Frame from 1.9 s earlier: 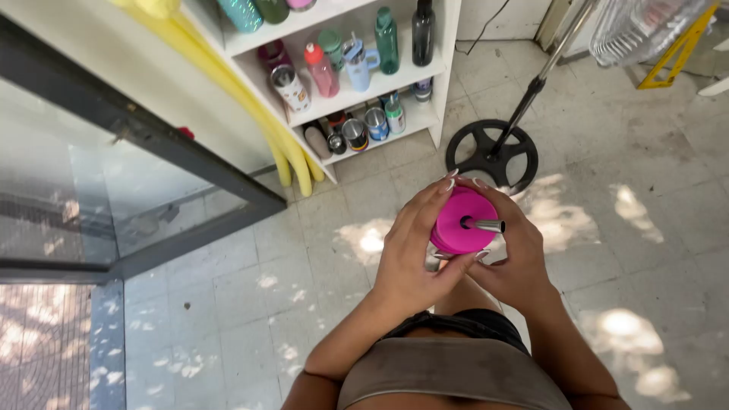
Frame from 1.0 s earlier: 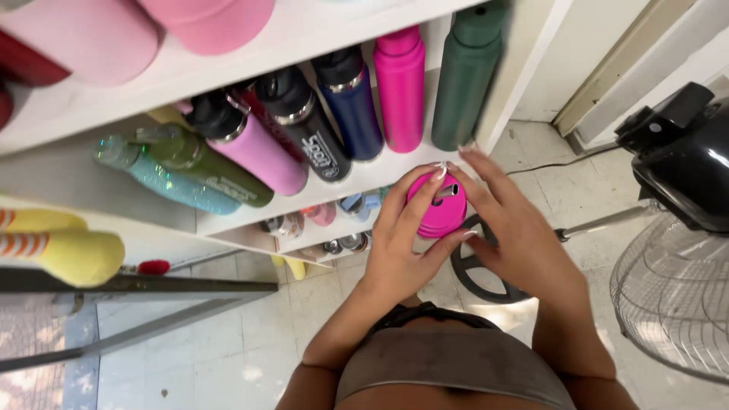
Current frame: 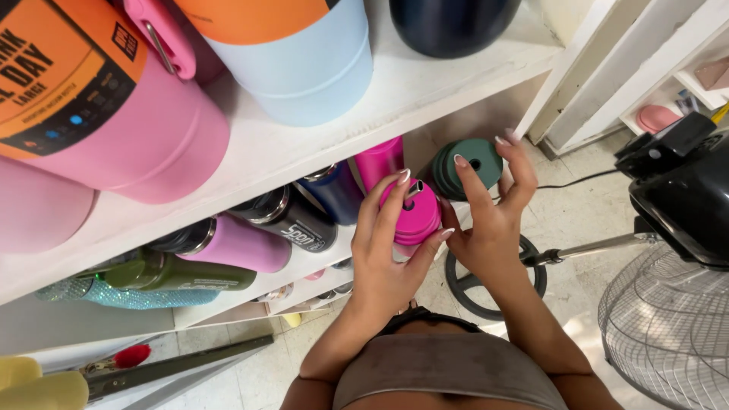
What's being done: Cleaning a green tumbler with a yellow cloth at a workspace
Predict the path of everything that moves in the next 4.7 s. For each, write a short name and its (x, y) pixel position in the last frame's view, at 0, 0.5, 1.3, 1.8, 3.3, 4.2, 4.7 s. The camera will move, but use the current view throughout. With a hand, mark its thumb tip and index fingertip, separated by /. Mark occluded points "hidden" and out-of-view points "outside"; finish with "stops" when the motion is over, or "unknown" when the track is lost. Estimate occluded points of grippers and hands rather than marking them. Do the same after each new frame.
hot pink tumbler with metal straw: (412, 216) (456, 238) (482, 144) (478, 131) outside hidden hidden
dark green tumbler: (465, 171) (518, 237) (488, 223) (482, 219) outside outside outside
left hand: (443, 228)/(404, 179) (478, 228)/(438, 176) (491, 165)/(464, 104) (475, 158)/(466, 106) outside unknown
right hand: (457, 194)/(456, 163) (489, 273)/(554, 266) (473, 242)/(520, 215) (469, 231)/(512, 202) outside unknown

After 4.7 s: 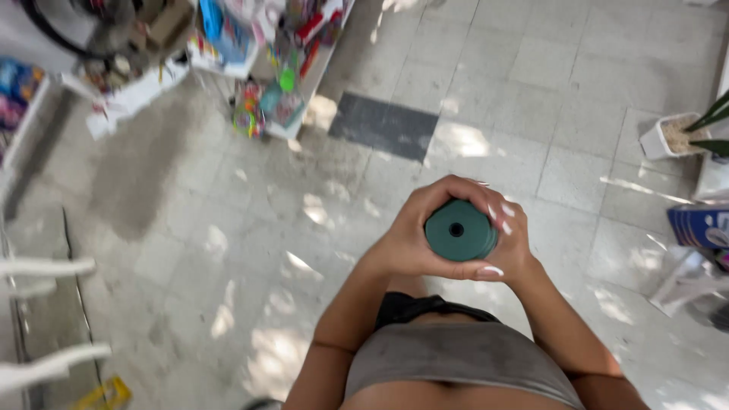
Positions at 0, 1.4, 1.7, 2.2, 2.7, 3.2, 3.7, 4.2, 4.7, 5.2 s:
dark green tumbler: (459, 232) outside outside outside outside outside outside outside outside outside
left hand: (496, 274)/(491, 210) outside outside outside outside outside outside outside outside outside
right hand: (438, 245)/(472, 191) outside outside outside outside outside outside outside outside outside

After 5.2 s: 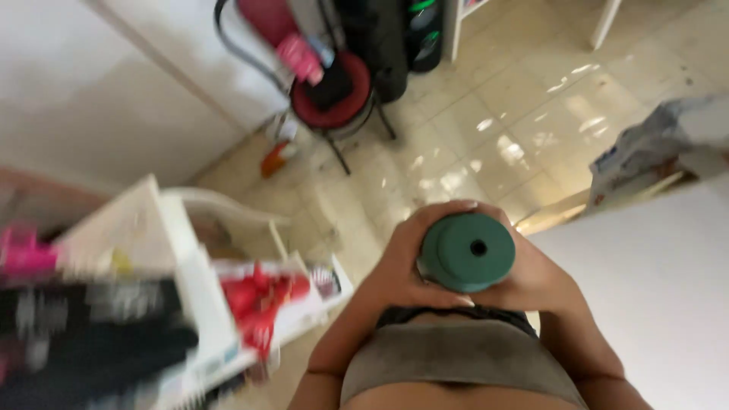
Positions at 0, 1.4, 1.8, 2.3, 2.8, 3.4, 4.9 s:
dark green tumbler: (465, 253) outside outside outside outside hidden hidden
left hand: (471, 314)/(469, 202) outside outside outside outside unknown
right hand: (456, 297)/(457, 201) outside outside outside outside unknown

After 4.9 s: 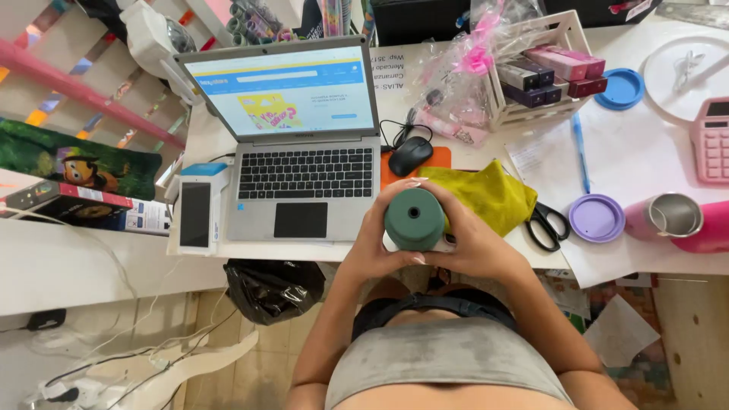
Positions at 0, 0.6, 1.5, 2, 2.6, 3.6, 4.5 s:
dark green tumbler: (413, 220) (410, 216) hidden hidden (393, 220) hidden (420, 197)
yellow cloth: (487, 196) (463, 194) (372, 224) (404, 224) (397, 230) (390, 224) (400, 230)
left hand: (427, 265)/(411, 186) (422, 256)/(409, 182) (345, 231)/(373, 140) (386, 200)/(445, 147) (376, 192)/(432, 138) (420, 171)/(466, 153) (399, 165)/(460, 166)
right hand: (418, 262)/(420, 182) (457, 189)/(456, 185) (367, 281)/(390, 197) (412, 252)/(426, 228) (401, 232)/(417, 191) (391, 247)/(396, 210) (394, 242)/(404, 223)

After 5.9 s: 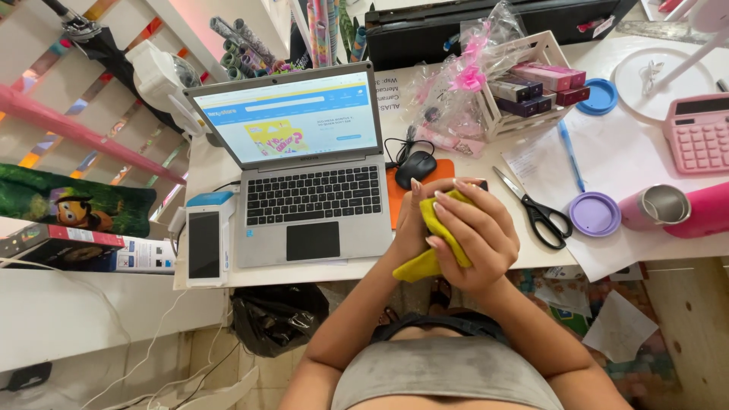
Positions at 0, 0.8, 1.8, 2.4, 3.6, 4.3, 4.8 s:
dark green tumbler: hidden (432, 234) (450, 214) (432, 227) (446, 213) (445, 207) (433, 228)
yellow cloth: (436, 237) (442, 236) (455, 239) (443, 245) (454, 237) (449, 234) (446, 241)
left hand: (422, 166)/(463, 168) (415, 169)/(469, 172) (423, 178)/(479, 180) (433, 180)/(468, 174) (415, 180)/(475, 181) (411, 178)/(477, 183) (414, 174)/(473, 176)
right hand: (425, 239)/(432, 208) (434, 237)/(436, 204) (447, 251)/(451, 228) (432, 222)/(428, 199) (445, 251)/(447, 231) (441, 252)/(439, 227) (440, 223)/(436, 197)

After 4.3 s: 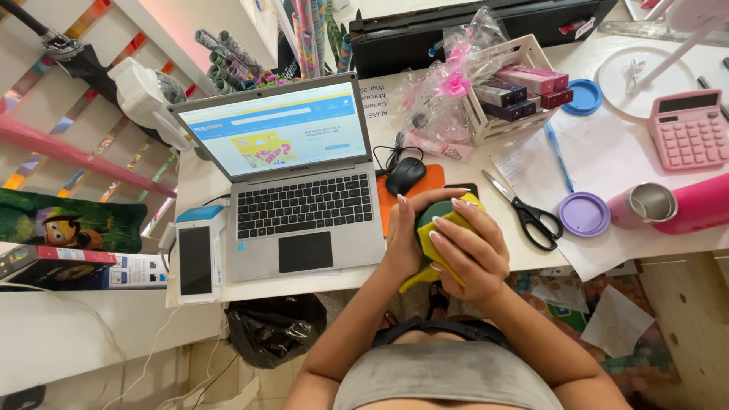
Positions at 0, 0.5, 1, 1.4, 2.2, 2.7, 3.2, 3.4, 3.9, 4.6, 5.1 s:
dark green tumbler: (434, 218) (423, 239) (431, 221) (425, 232) (425, 233) hidden hidden hidden hidden (432, 219) (434, 214)
yellow cloth: (439, 245) (435, 253) (439, 246) (439, 243) (439, 244) (439, 255) (482, 235) (484, 234) (436, 242) (485, 227) (457, 237)
left hand: (399, 190)/(465, 191) (402, 186)/(461, 186) (409, 187)/(463, 185) (404, 193)/(459, 188) (403, 194)/(458, 189) (408, 188)/(460, 184) (412, 193)/(457, 188) (422, 192)/(464, 188) (413, 191)/(458, 202) (397, 199)/(457, 185) (406, 196)/(459, 188)
right hand: (432, 264)/(429, 238) (428, 236)/(424, 209) (438, 265)/(429, 223) (435, 256)/(433, 222) (435, 251)/(432, 222) (428, 236)/(424, 226) (427, 247)/(414, 243) (420, 249)/(413, 239) (431, 237)/(433, 197) (437, 253)/(427, 244) (434, 251)/(432, 233)

